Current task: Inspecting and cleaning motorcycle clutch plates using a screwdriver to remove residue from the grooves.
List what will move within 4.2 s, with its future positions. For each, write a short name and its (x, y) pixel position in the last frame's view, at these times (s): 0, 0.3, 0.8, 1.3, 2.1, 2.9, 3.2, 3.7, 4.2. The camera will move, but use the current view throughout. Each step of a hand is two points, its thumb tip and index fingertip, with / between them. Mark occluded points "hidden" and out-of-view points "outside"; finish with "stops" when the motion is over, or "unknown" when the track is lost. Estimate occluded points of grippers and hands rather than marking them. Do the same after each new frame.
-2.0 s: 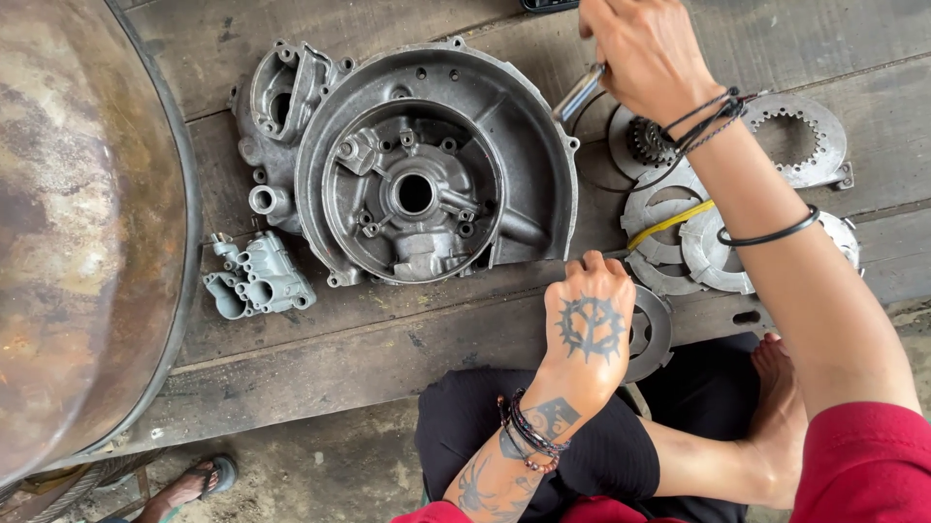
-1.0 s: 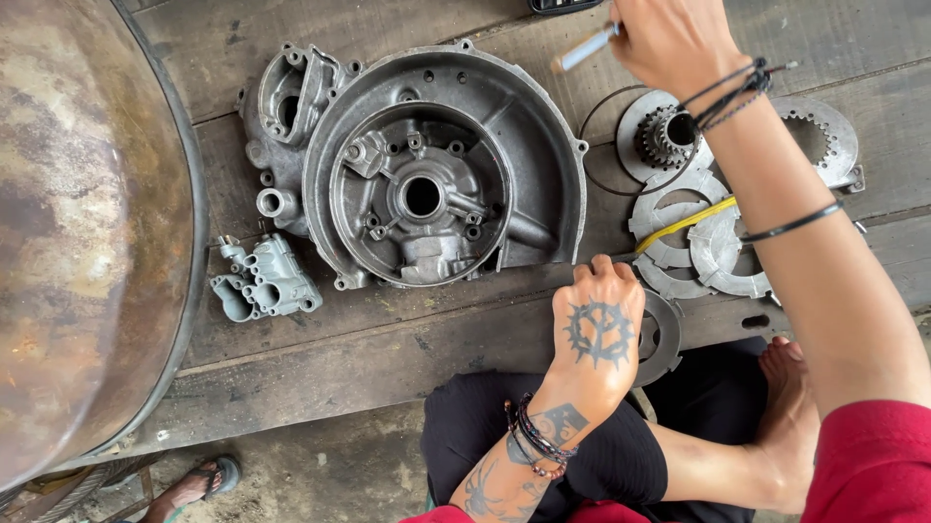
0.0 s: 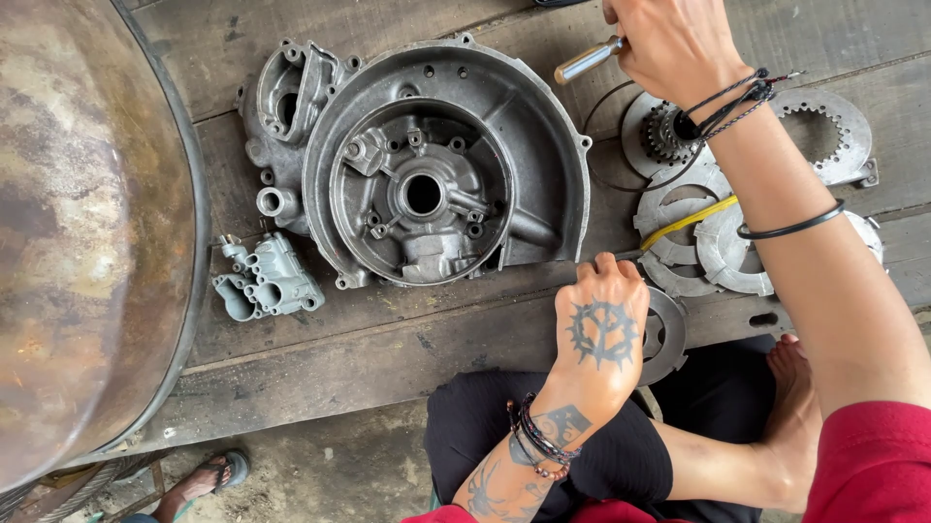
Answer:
screwdriver with blue and amber handle: (607, 51) (595, 63) (584, 51) (570, 67) (579, 73) (608, 70) (831, 90) (781, 377) (723, 392)
left hand: (602, 323)/(619, 309) (601, 323)/(619, 309) (601, 320)/(619, 310) (600, 318)/(616, 307) (601, 322)/(618, 309) (595, 323)/(617, 307) (603, 320)/(622, 303) (606, 312)/(625, 296) (623, 291)/(622, 293)
right hand: (643, 36)/(625, 25) (633, 44)/(615, 31) (618, 36)/(605, 25) (599, 41)/(590, 35) (611, 52)/(592, 37) (636, 49)/(602, 26) (715, 65)/(706, 24) (711, 287)/(700, 292) (648, 312)/(651, 313)

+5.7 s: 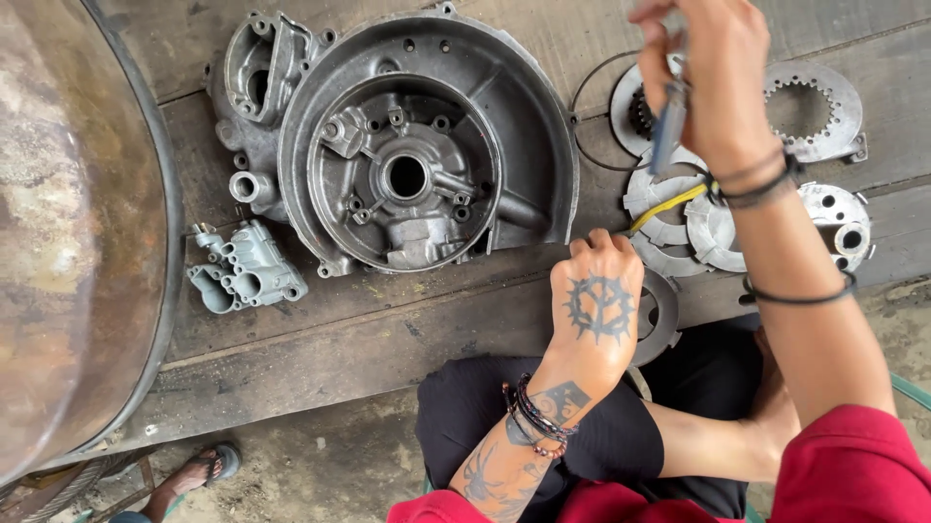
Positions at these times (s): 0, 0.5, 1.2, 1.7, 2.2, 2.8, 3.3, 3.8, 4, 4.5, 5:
screwdriver with blue and amber handle: (675, 99) (743, 124) (866, 168) (735, 383) (699, 358) (804, 419) outside outside outside outside (830, 484)
left hand: (590, 301)/(616, 286) (607, 277)/(617, 284) (615, 276)/(617, 278) (604, 288)/(598, 278) (604, 293)/(603, 282) (606, 292)/(601, 281) (567, 509)/(581, 453) outside/(450, 492) outside outside (598, 326)/(597, 296)

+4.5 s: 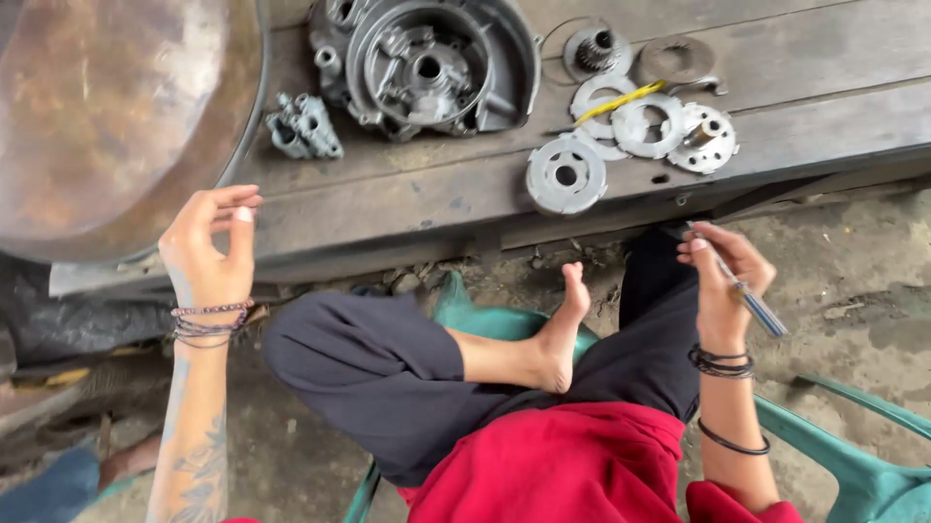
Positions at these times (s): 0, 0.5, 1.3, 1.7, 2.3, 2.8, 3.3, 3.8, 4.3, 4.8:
screwdriver with blue and amber handle: (746, 295) (710, 287) (613, 182) (637, 150) (629, 167) (615, 163) (599, 176) (587, 170) (607, 156) (600, 157)
left hand: (258, 210)/(277, 200) (544, 172)/(543, 146) (542, 170)/(550, 143) (538, 178)/(546, 145) (532, 180)/(539, 146) (536, 169)/(544, 135) (542, 168)/(539, 147) (542, 166)/(541, 140) (540, 187)/(542, 149) (543, 184)/(543, 153)
right hand: (698, 236)/(697, 225) (675, 237)/(676, 230) (589, 138)/(585, 146) (585, 146)/(584, 154) (582, 147)/(578, 160) (569, 139)/(563, 144) (569, 137)/(564, 141) (558, 140)/(558, 140) stops

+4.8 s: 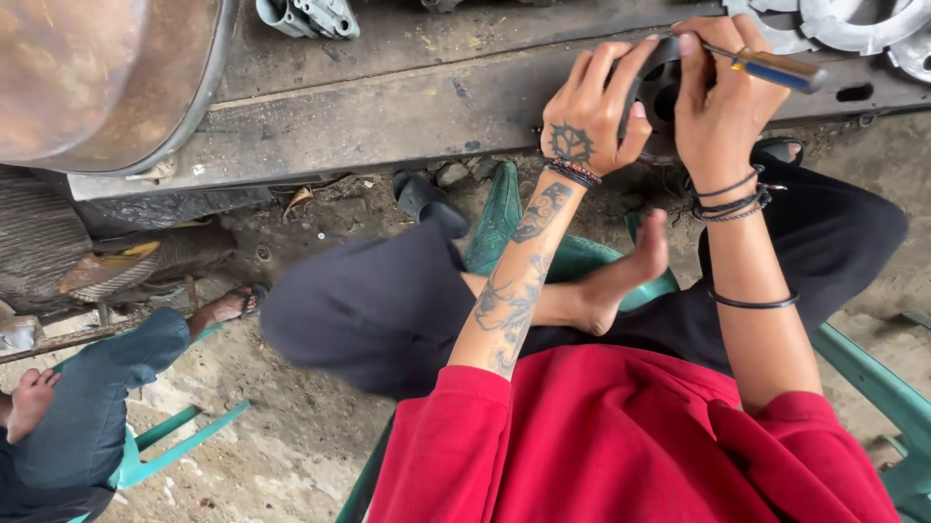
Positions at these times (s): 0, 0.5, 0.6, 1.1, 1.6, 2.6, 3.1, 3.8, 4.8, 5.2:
screwdriver with blue and amber handle: (754, 64) (750, 64) (748, 67) (761, 57) (771, 53) (734, 60) (725, 54) (712, 46) (728, 48) (734, 50)
dark gray slide sandal: (429, 203) (429, 203) (429, 203) (429, 203) (429, 203) (429, 203) (429, 203) (442, 193) (326, 190) (361, 203)
left hand: (641, 104)/(653, 43) (640, 104)/(654, 42) (637, 106)/(653, 45) (639, 103)/(656, 40) (637, 100)/(653, 40) (642, 117)/(660, 49) (639, 117)/(658, 62) (485, 203)/(485, 195) (294, 197)/(259, 201) (337, 200)/(306, 208)
right hand: (692, 30)/(677, 33) (698, 35)/(699, 28) (701, 37)/(699, 48) (702, 26)/(687, 23) (696, 27)/(682, 28) (694, 39)/(696, 26) unknown

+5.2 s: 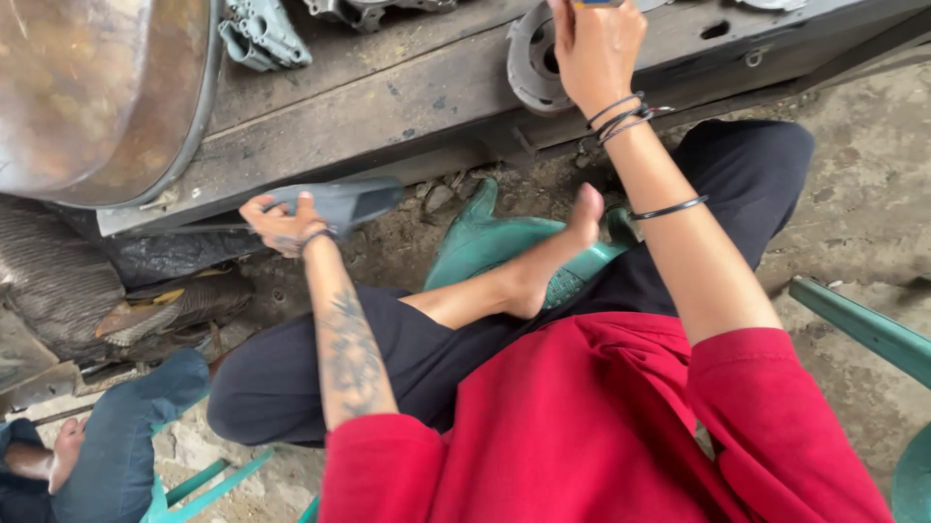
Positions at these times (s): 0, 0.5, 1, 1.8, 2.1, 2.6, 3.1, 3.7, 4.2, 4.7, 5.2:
screwdriver with blue and amber handle: (594, 3) (573, 1) (565, 3) (569, 1) outside outside (556, 27) (575, 8) (692, 24) (681, 29) (708, 1)
dark gray slide sandal: (329, 206) (544, 158) (544, 154) (643, 175) (691, 136) stops
left hand: (303, 200)/(272, 207) (550, 182)/(531, 187) (556, 152)/(531, 148) (615, 195)/(619, 142) (498, 210)/(516, 157) (517, 23)/outside (511, 27)/outside (521, 14)/outside (523, 10)/outside (563, 6)/outside (573, 2)/outside
right hand: outside/(565, 0) outside/(557, 1) outside/(551, 2) outside/(554, 2) outside outside outside outside outside (621, 16)/(606, 15) outside

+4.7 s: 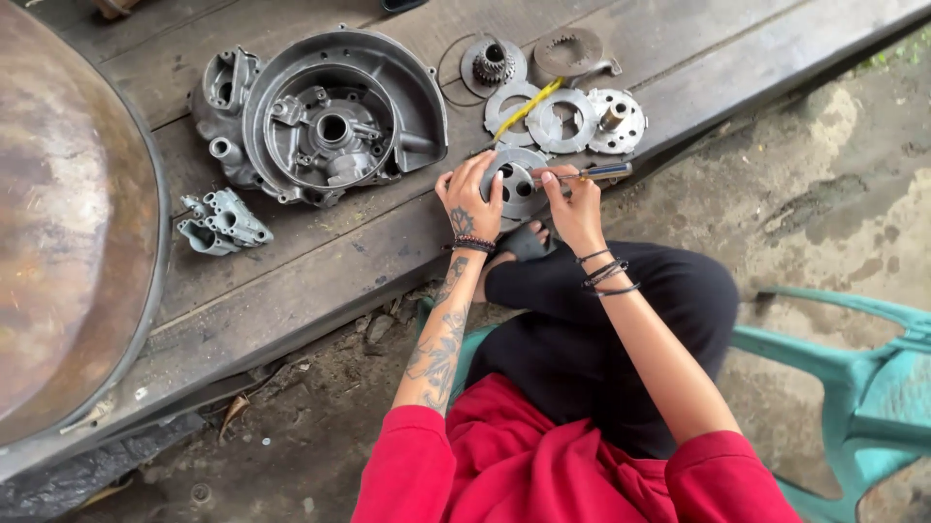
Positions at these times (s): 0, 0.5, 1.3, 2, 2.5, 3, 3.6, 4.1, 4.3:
screwdriver with blue and amber handle: (591, 173) (614, 160) (580, 186) (564, 170) (666, 106) (691, 128) (606, 129) (649, 164) (633, 165)
round metal clutch hub plate with holes: (611, 122) (611, 122) (611, 122) (611, 122) (611, 122) (611, 122) (594, 121) (614, 127) (589, 139)
silver clutch ring plate: (560, 121) (560, 121) (560, 121) (560, 121) (564, 115) (567, 98) (532, 114) (556, 72) (556, 72)
left hand: (502, 168)/(495, 152) (507, 164)/(512, 144) (514, 152)/(514, 131) (461, 148)/(462, 136) (555, 144)/(549, 126) (589, 134)/(563, 120) (545, 146)/(532, 135) (660, 166)/(624, 39) (635, 164)/(599, 51)
right hand: (548, 170)/(535, 170) (569, 135)/(554, 126) (543, 155)/(536, 151) (525, 132)/(524, 132) (657, 51)/(625, 57) (683, 73)/(652, 77) (602, 112)/(620, 92) (651, 139)/(644, 137) (636, 142)/(629, 140)

